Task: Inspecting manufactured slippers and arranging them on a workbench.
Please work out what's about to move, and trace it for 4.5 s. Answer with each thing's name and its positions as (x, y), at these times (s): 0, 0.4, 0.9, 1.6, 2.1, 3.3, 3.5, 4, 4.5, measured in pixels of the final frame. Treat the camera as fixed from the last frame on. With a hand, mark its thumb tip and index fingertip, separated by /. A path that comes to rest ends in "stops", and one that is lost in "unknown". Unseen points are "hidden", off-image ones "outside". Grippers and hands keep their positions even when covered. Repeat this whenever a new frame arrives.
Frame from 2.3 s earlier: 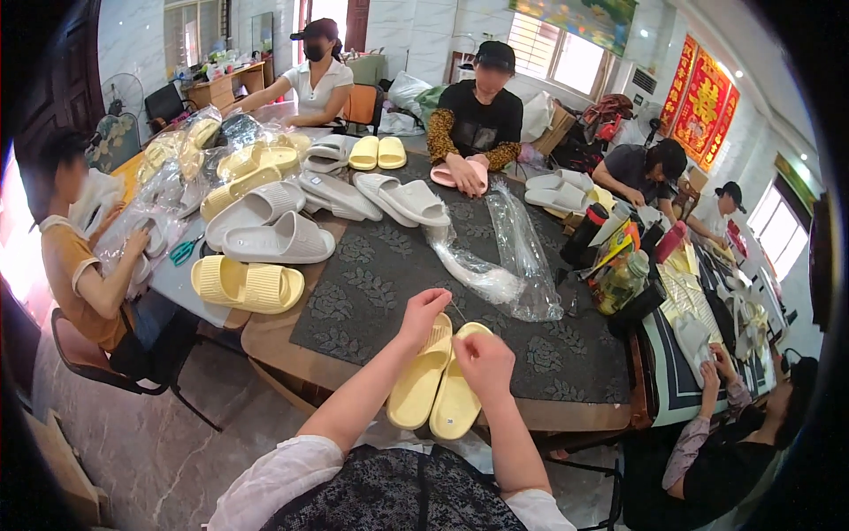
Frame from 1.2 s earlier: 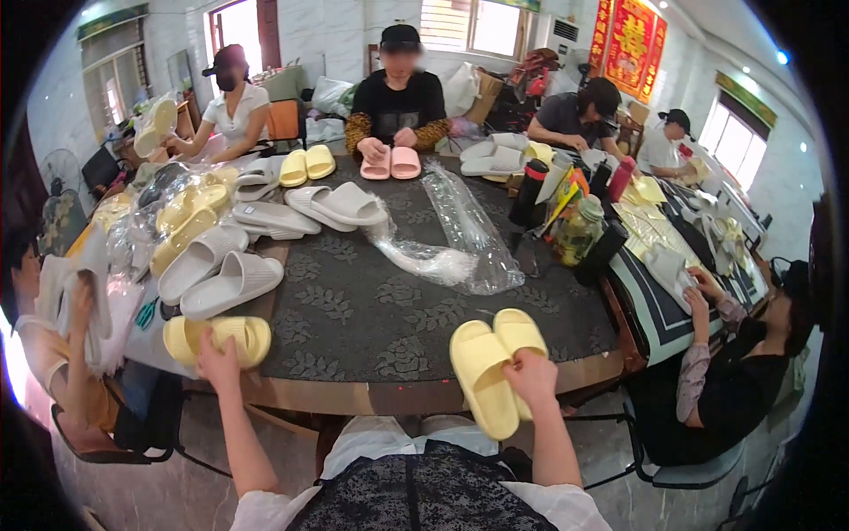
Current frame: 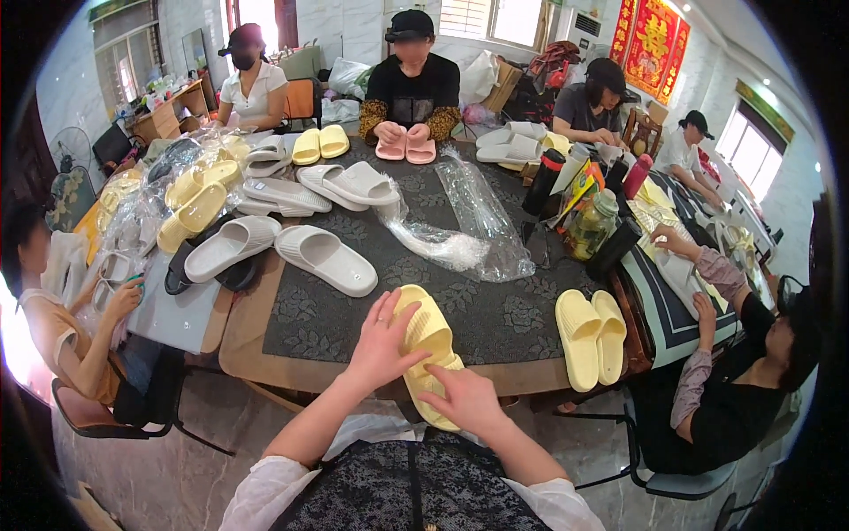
yellow slipper: (422, 332) (397, 333) (349, 342) (399, 339) (404, 352) stops
yellow slipper: (438, 388) (436, 367) (462, 348) (443, 351) (453, 354) stops
thin clear plastic tie: hidden hidden hidden hidden (477, 270) hidden hidden (422, 361) (419, 375)
left hand: (422, 345)/(416, 310) (404, 350)/(389, 316) (340, 338)/(341, 303) (412, 327)/(412, 298) (414, 336)/(417, 312) (412, 334)/(413, 308) (419, 341)/(420, 315) (412, 358)/(413, 353) (395, 316)/(387, 304)
right hand: (424, 392)/(434, 374) (429, 379)/(445, 367) (489, 350)/(486, 340) (467, 330)/(469, 322) (477, 268)/(479, 265) (647, 335)/(642, 331) (501, 358)/(512, 343) (435, 373)/(436, 370) (423, 380)/(431, 383)

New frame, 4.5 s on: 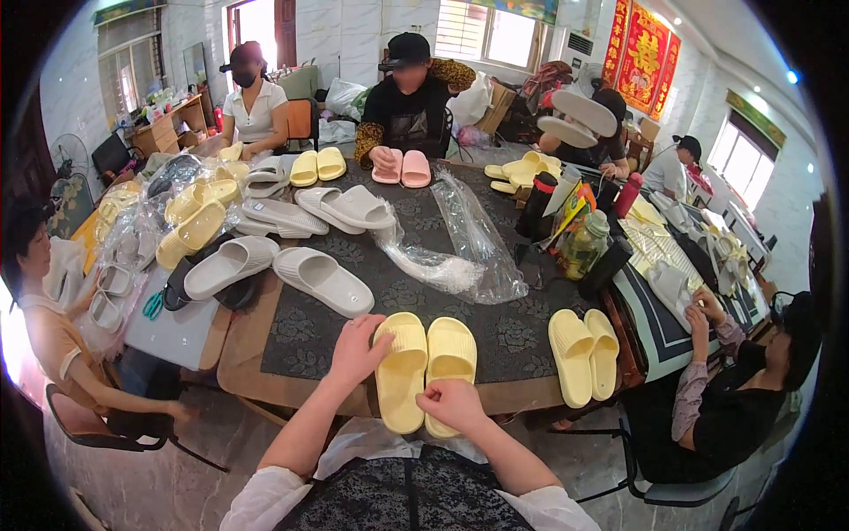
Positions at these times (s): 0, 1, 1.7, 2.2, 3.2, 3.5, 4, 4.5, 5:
yellow slipper: (451, 370) (451, 370) (451, 370) (451, 370) (453, 378) (451, 378) (448, 391) stops
thin clear plastic tie: (415, 394) (397, 342) (456, 361) (506, 370) (442, 358) (435, 360) (422, 314) stops
left hand: (392, 337)/(384, 325) (398, 317)/(390, 316) (436, 312)/(430, 311) (435, 315)/(430, 311) (448, 342)/(445, 339) (443, 337)/(440, 334) (417, 306)/(419, 310) stops
right hand: (420, 399)/(428, 402) (399, 366)/(407, 368) (477, 397)/(476, 397) (558, 375)/(556, 374) (443, 367)/(439, 364) (440, 384)/(435, 374) (429, 321)/(432, 315) stops

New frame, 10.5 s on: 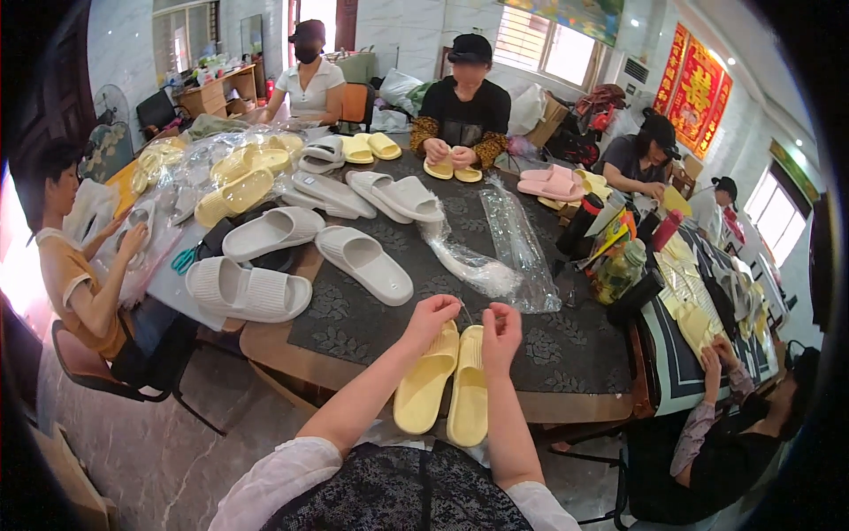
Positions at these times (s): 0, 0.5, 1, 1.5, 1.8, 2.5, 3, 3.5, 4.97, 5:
yellow slipper: (424, 378) (424, 378) (430, 363) (566, 376) (570, 363) (594, 368) stops
yellow slipper: (468, 386) (475, 381) (479, 375) (612, 389) (610, 376) (617, 386) stops
light grey slipper: (222, 284) (222, 284) (269, 296) (413, 325) (417, 326) (422, 322) (412, 340) (349, 341) (423, 371) (424, 373)
light grey slipper: (276, 295) (276, 295) (322, 336) (429, 397) (430, 401) (427, 398) (450, 394) (472, 381) (471, 372) (471, 372)
left hand: (458, 306)/(461, 304) (314, 275)/(295, 254) (316, 342)/(299, 303) (418, 414)/(433, 375) (420, 419)/(437, 380) (422, 387)/(431, 342) (411, 335)/(404, 302) (338, 326)/(336, 294) (423, 357)/(431, 332) (423, 357)/(431, 332)
right hand: (488, 312)/(490, 311) (469, 388)/(479, 385) (458, 368)/(472, 377) (607, 370)/(609, 379) (584, 363)/(614, 362) (546, 374)/(557, 357) (408, 411)/(424, 380) (487, 393)/(489, 373) (504, 293)/(507, 293) (503, 294)/(505, 294)

